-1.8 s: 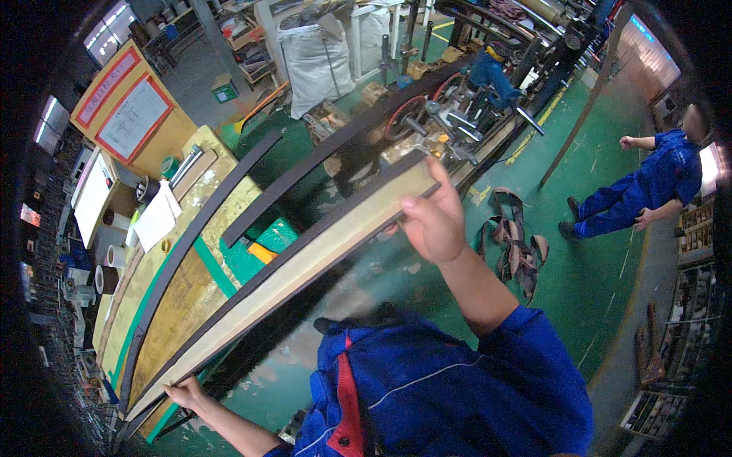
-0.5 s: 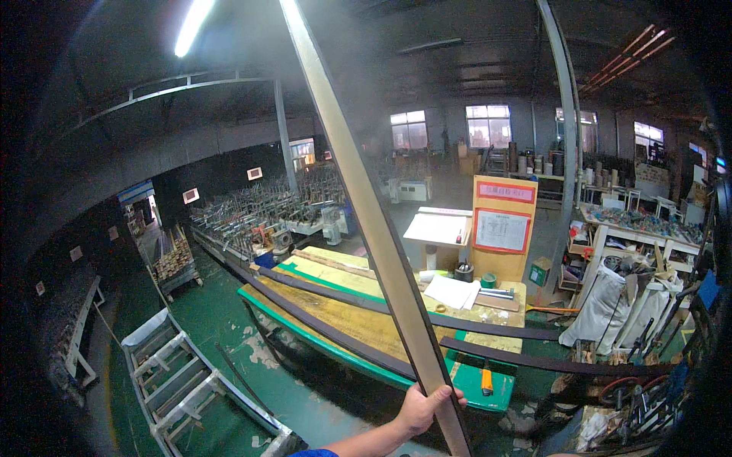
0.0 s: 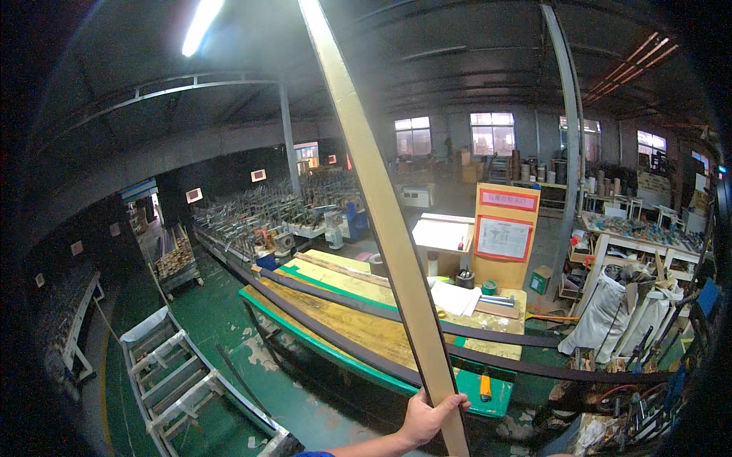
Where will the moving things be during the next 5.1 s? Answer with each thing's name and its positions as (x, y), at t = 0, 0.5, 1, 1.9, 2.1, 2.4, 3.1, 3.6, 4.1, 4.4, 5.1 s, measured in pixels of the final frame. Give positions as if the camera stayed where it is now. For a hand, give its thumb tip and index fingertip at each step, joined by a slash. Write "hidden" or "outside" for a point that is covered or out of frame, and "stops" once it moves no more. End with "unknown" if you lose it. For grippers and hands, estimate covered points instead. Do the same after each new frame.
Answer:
long dark-wrapped wooden strip with pale underside: (406, 280) (409, 287) (379, 284) (345, 334) (323, 312) (319, 308) (364, 334) (361, 350) (367, 332) (358, 329) (326, 313)
long dark-wrapped wooden strip with pale underside: (295, 313) (295, 313) (295, 313) (295, 313) (295, 313) (295, 313) (295, 313) (295, 313) (375, 317) (361, 318) (308, 322)
left hand: (456, 397)/(455, 392) (458, 393)/(455, 390) (391, 382)/(444, 388) (365, 353)/(377, 362) (335, 332)/(339, 338) (324, 334)/(325, 337) (374, 365)/(352, 355) (373, 367)/(355, 356) (377, 368)/(355, 362) (357, 361)/(337, 364) (332, 351)/(341, 351)
right hand: outside outside outside outside/(499, 455) (517, 456)/(533, 436) (486, 427)/(501, 412) (413, 391)/(423, 376) (466, 395)/(481, 386) (430, 402)/(437, 386) (433, 408)/(439, 395) outside/(510, 449)

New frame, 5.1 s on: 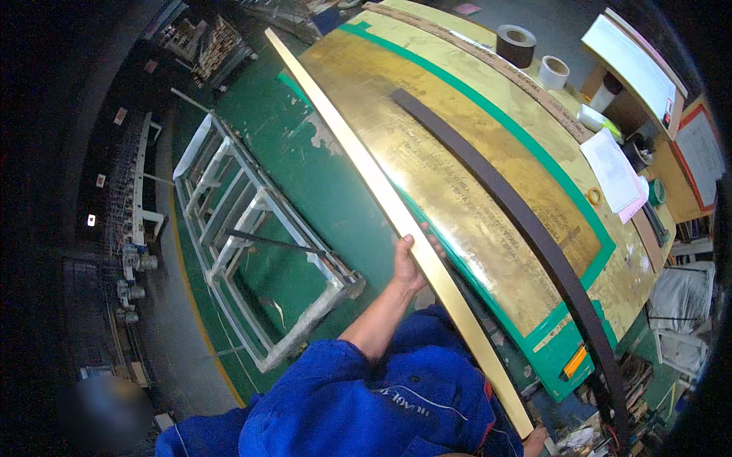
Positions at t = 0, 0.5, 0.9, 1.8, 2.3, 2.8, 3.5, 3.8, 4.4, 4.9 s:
long dark-wrapped wooden strip with pale underside: (401, 223) (240, 292) (184, 262) (227, 204) (239, 202) (270, 214) hidden hidden hidden hidden
long dark-wrapped wooden strip with pale underside: (352, 258) (258, 278) (200, 253) hidden hidden hidden hidden hidden hidden hidden
long dark-wrapped wooden strip with pale underside: (549, 251) (549, 251) (549, 251) (549, 251) (549, 251) (549, 251) (560, 273) (544, 280) (546, 313) (546, 324)
yellow utility knife: (574, 363) (574, 363) (574, 363) (574, 363) (574, 363) (574, 363) (543, 373) (506, 415) outside (612, 455)
left hand: (409, 235)/(427, 225) (265, 279)/(295, 244) (209, 256)/(227, 242) (261, 204)/(268, 202) (301, 247)/(305, 241) (333, 314)/(336, 308) (511, 232)/(529, 205) (495, 237)/(498, 206) (519, 301)/(524, 271) (532, 315)/(535, 297)
right hand: (516, 435)/(534, 426) (487, 417)/(507, 401) (407, 400)/(423, 383) (325, 310)/(334, 294) (343, 296)/(352, 289) (409, 327)/(422, 317) (533, 370)/(536, 369) (508, 400)/(504, 403) (587, 456)/outside (606, 449)/(605, 450)

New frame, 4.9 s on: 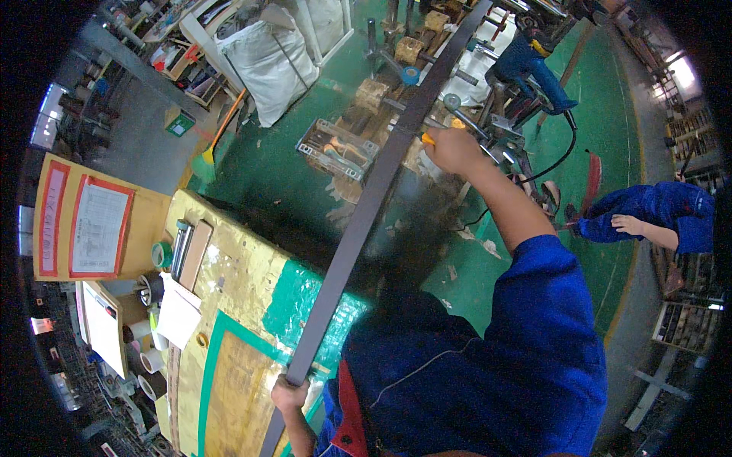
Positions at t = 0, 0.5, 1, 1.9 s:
long dark-wrapped wooden strip with pale underside: (326, 303) (323, 311) (304, 317) (283, 372)
yellow utility knife: (430, 139) (404, 163) (442, 201) (322, 339)
left hand: (306, 378)/(291, 382) (297, 390)/(285, 394) (281, 408)/(269, 407) (241, 437)/(238, 437)
right hand: (428, 147)/(434, 141) (416, 169)/(419, 166) (445, 210)/(449, 199) (343, 176)/(352, 166)

